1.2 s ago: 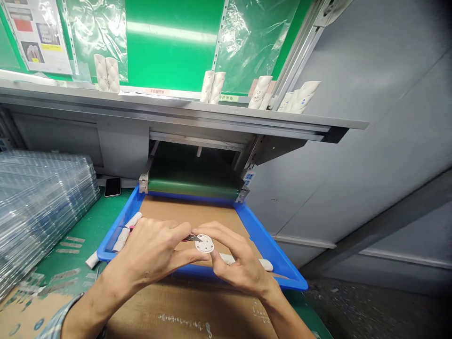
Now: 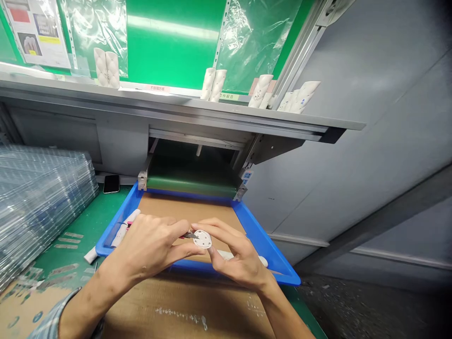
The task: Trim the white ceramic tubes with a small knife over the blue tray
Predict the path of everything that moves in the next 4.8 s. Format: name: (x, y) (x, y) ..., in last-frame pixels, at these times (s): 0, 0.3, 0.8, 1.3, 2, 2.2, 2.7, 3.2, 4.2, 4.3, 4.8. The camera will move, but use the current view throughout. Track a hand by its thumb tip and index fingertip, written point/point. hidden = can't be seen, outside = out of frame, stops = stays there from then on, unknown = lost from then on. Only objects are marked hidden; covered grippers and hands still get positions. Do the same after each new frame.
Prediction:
white ceramic tube: (202, 239) (202, 237) (202, 237) (204, 236) (207, 237) (208, 237) (209, 236) (204, 241) (214, 234) (213, 234) (209, 234)
small pink knife: (187, 235) (186, 235) (186, 231) (188, 233) (191, 234) (192, 235) (193, 238) (179, 240) (188, 224) (189, 224) hidden
left hand: (202, 245)/(176, 242) (200, 242)/(179, 241) (200, 243)/(176, 239) (200, 242)/(176, 240) (203, 242)/(178, 243) (205, 242)/(180, 246) (205, 244)/(181, 248) (199, 249)/(184, 247) (184, 226)/(197, 218) (185, 228)/(198, 219) (192, 234)/(201, 226)
right hand: (208, 245)/(191, 228) (208, 243)/(191, 227) (205, 243)/(197, 226) (203, 236)/(203, 225) (207, 234)/(211, 229) (208, 233)/(213, 229) (211, 233)/(214, 230) (203, 244)/(206, 230) (208, 239)/(205, 220) (208, 237)/(205, 219) (211, 235)/(203, 217)

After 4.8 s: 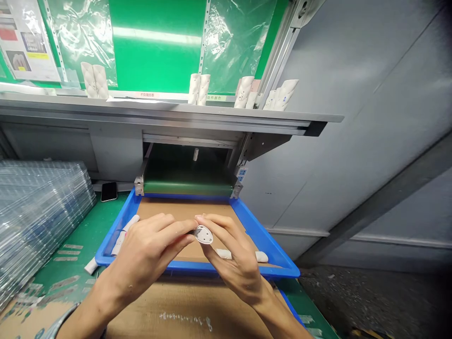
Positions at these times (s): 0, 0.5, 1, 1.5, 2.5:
white ceramic tube: (203, 234) (203, 235) (202, 236) (201, 246) (200, 232)
small pink knife: hidden hidden hidden (173, 243) (181, 231)
left hand: (187, 236)/(196, 227) (185, 236)/(195, 229) (183, 235)/(194, 230) (197, 245)/(207, 239) (199, 242)/(178, 240)
right hand: (206, 236)/(196, 218) (207, 234)/(195, 219) (205, 236)/(193, 220) (200, 244)/(213, 208) (199, 236)/(195, 221)

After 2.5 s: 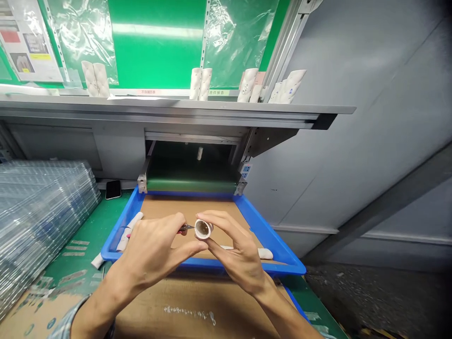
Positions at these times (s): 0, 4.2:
white ceramic tube: (203, 229) (214, 260)
small pink knife: (184, 228) outside
left hand: (202, 238)/(180, 236) (160, 312)/(162, 268)
right hand: (201, 233)/(197, 217) (215, 261)/(208, 244)

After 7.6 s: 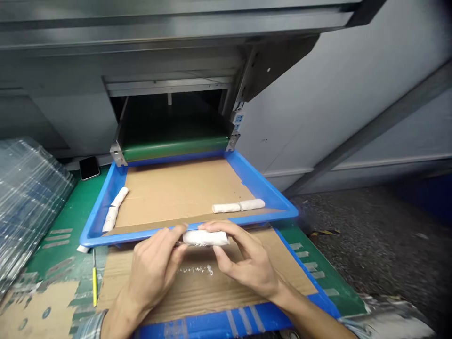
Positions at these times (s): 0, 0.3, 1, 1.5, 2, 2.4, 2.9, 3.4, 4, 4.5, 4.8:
white ceramic tube: (206, 238) (203, 245) (204, 246) (206, 249) (200, 245) (193, 249) (197, 248) (194, 249) (195, 246) (194, 254) (195, 257)
small pink knife: (143, 260) (133, 259) (133, 260) (130, 260) (172, 255) (171, 259) (175, 245) (181, 248) (176, 253) (180, 251) (182, 251)
left hand: (181, 242)/(184, 228) (196, 252)/(188, 230) (196, 253)/(188, 231) (198, 256)/(188, 231) (192, 248)/(193, 239) (195, 255)/(193, 240) (183, 249)/(185, 249) (197, 258)/(180, 255) (193, 258)/(187, 245) (200, 265)/(182, 256) (202, 266)/(178, 259)
right hand: (217, 245)/(208, 231) (212, 249)/(199, 235) (212, 254)/(199, 235) (213, 257)/(198, 236) (209, 256)/(201, 240) (195, 259)/(192, 239) (199, 255)/(194, 239) (201, 252)/(193, 238) (201, 254)/(194, 237) (199, 264)/(189, 244) (203, 262)/(186, 246)

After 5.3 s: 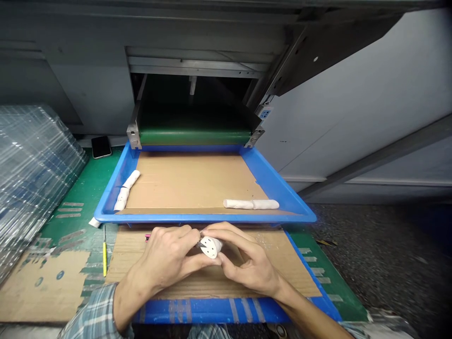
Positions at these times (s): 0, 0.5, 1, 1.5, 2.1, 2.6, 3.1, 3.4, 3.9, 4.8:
white ceramic tube: (210, 247) (217, 239) (217, 238) (216, 236) (215, 236) (215, 234) (215, 233) (219, 232) (222, 236) outside
small pink knife: (198, 244) (200, 227) hidden hidden hidden (195, 235) (194, 238) (204, 238) (212, 258) hidden
left hand: (218, 257)/(192, 251) (197, 235)/(204, 229) (202, 240)/(217, 223) (201, 239)/(215, 224) (200, 239)/(214, 226) (200, 236)/(201, 233) (201, 239)/(203, 237) (206, 237)/(205, 243) (213, 268)/(234, 259) unknown
right hand: (216, 252)/(203, 234) (218, 245)/(214, 228) (220, 240)/(216, 226) (220, 239)/(216, 226) (220, 238)/(215, 226) (224, 233)/(217, 226) (227, 230)/(218, 231) (228, 230)/(217, 232) (226, 239)/(226, 225) outside

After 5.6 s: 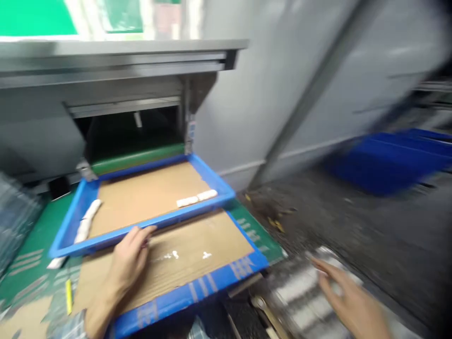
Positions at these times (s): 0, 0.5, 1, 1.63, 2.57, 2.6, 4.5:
small pink knife: (146, 243) (168, 245) (158, 239) (153, 234) (148, 239) (148, 240) hidden
white ceramic tube: (93, 209) (93, 209) (105, 201) (166, 215) (168, 219) (168, 219) hidden
left hand: (148, 238)/(157, 231) (164, 249)/(165, 242) (154, 243)/(154, 242) (161, 228)/(162, 216) (165, 236)/(163, 222) (165, 236)/(163, 221) unknown
right hand: (329, 285)/(317, 275) (118, 198)/(112, 199) (107, 204)/(108, 199) (161, 218)/(161, 197) (179, 212)/(169, 202) (179, 212)/(170, 202) (147, 265)/(166, 256)

